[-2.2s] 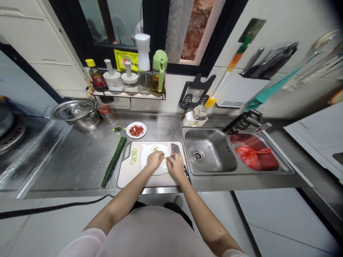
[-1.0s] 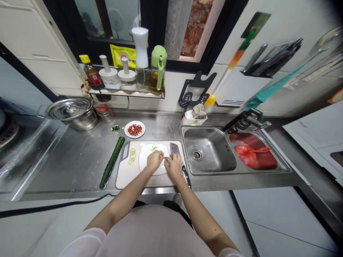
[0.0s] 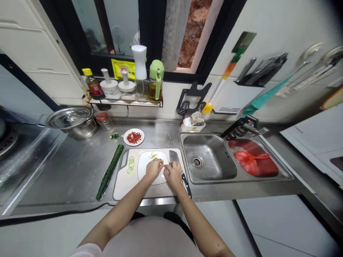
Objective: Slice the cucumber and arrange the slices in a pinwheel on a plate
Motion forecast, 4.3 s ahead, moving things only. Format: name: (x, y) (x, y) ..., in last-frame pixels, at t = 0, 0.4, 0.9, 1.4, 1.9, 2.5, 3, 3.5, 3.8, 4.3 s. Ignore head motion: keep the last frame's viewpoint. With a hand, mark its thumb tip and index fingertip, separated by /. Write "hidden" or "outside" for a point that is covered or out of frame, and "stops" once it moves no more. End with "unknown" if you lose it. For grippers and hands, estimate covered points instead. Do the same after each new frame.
thin cucumber slice: (163, 166) (165, 167) (163, 175) stops
thin cucumber slice: (130, 171) (130, 171) (130, 171) (130, 171) (129, 170) (142, 165) (148, 163) (149, 163) stops
left hand: (163, 164)/(162, 164) (162, 165)/(163, 163) (141, 172)/(141, 171) (126, 172)/(125, 170) (128, 172)/(128, 169) (141, 162)/(138, 157) (148, 163)/(145, 155) (150, 163)/(148, 155) (149, 164)/(149, 154) (148, 164)/(152, 157)
right hand: (166, 169)/(164, 167) (168, 167)/(166, 165) (173, 169)/(170, 167) (170, 169)/(167, 167) (170, 170)/(167, 168) (156, 160)/(153, 158) (150, 160)/(150, 163) (153, 161)/(152, 163) stops

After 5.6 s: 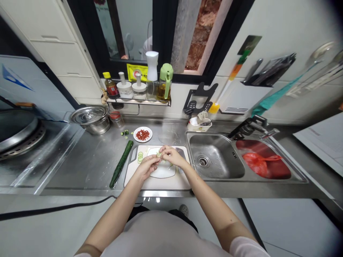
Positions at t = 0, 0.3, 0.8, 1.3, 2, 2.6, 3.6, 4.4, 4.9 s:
thin cucumber slice: (159, 155) (159, 155) (159, 155) (162, 157) (170, 160) stops
right hand: (161, 156)/(162, 159) (161, 156)/(162, 159) (161, 156)/(161, 159) (165, 157)/(165, 158) (171, 159)/(174, 160) (174, 160)/(174, 160) (177, 160)/(177, 159) (176, 160)/(177, 160) (175, 159)/(174, 159)

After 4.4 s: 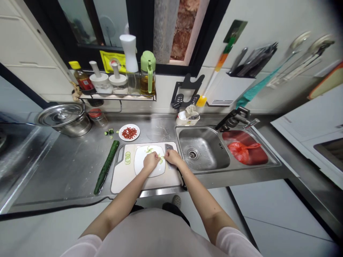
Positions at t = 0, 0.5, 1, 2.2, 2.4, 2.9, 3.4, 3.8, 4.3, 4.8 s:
thin cucumber slice: (128, 161) (128, 161) (128, 161) (128, 161) (128, 161) (138, 161) (145, 153) (146, 153) (147, 156) (148, 169)
left hand: (160, 158)/(157, 159) (159, 158)/(158, 158) (159, 158)/(159, 158) (127, 163)/(127, 161) (127, 164)/(127, 163) (138, 160)/(136, 160) (145, 153)/(143, 152) (144, 152)/(143, 151) (147, 156)/(147, 155) (147, 168)/(148, 167)
right hand: (166, 157)/(166, 157) (164, 156)/(163, 155) (163, 156)/(162, 157) (160, 167)/(157, 169) (159, 167)/(157, 169) (152, 164)/(150, 162) (148, 153)/(147, 151) (150, 152)/(150, 147) (150, 154)/(149, 156) (151, 166)/(150, 169)

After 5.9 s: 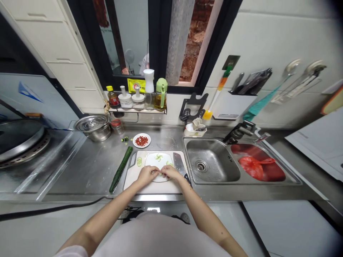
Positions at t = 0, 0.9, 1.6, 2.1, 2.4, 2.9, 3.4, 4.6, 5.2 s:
left hand: (158, 172)/(160, 171) (156, 175)/(158, 175) (153, 178)/(159, 177) (152, 179)/(158, 177) (153, 179)/(159, 177) (153, 180)/(158, 178) (153, 180)/(158, 177) (140, 168)/(139, 165) (139, 165)/(137, 163)
right hand: (161, 172)/(161, 173) (160, 176)/(161, 177) (161, 178)/(159, 178) (161, 178)/(160, 179) (161, 178)/(159, 180) (162, 179)/(159, 179) (161, 179)/(159, 180) (163, 176)/(161, 173) (165, 176)/(163, 174)

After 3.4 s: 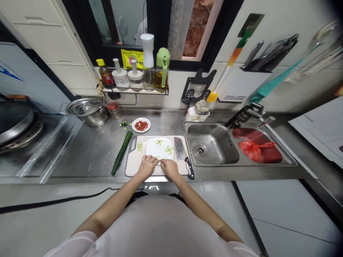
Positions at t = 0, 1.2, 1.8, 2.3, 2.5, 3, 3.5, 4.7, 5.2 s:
thin cucumber slice: (140, 148) (140, 148) (140, 147) (144, 148) (147, 148) (153, 146) (154, 147) (157, 146) (158, 147)
left hand: (154, 163)/(160, 161) (141, 152)/(140, 149) (140, 149)/(138, 148) (143, 146)/(142, 145) (146, 147)/(145, 145) (153, 147)/(152, 142) (154, 146)/(154, 146) (155, 144)/(157, 147) (157, 149)/(156, 143)
right hand: (163, 162)/(161, 163) (164, 160)/(163, 156) (167, 160)/(165, 157) (167, 156)/(165, 155) (164, 150)/(162, 149) (156, 146)/(155, 147) (157, 145)/(156, 147) (159, 145)/(159, 147) (160, 148)/(159, 150)

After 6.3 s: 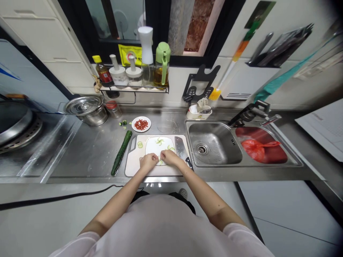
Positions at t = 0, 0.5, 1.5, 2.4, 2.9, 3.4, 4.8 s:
left hand: (158, 159)/(158, 160) (156, 159)/(157, 161) (158, 158)/(157, 158) (158, 158)/(157, 159) (158, 158)/(156, 159) (158, 158)/(156, 159) (150, 151)/(150, 151)
right hand: (164, 158)/(162, 160) (163, 157)/(162, 159) (164, 158)/(165, 158) (163, 161)/(164, 161) (165, 159)/(166, 159) (165, 158)/(166, 159) (172, 157)/(173, 160)

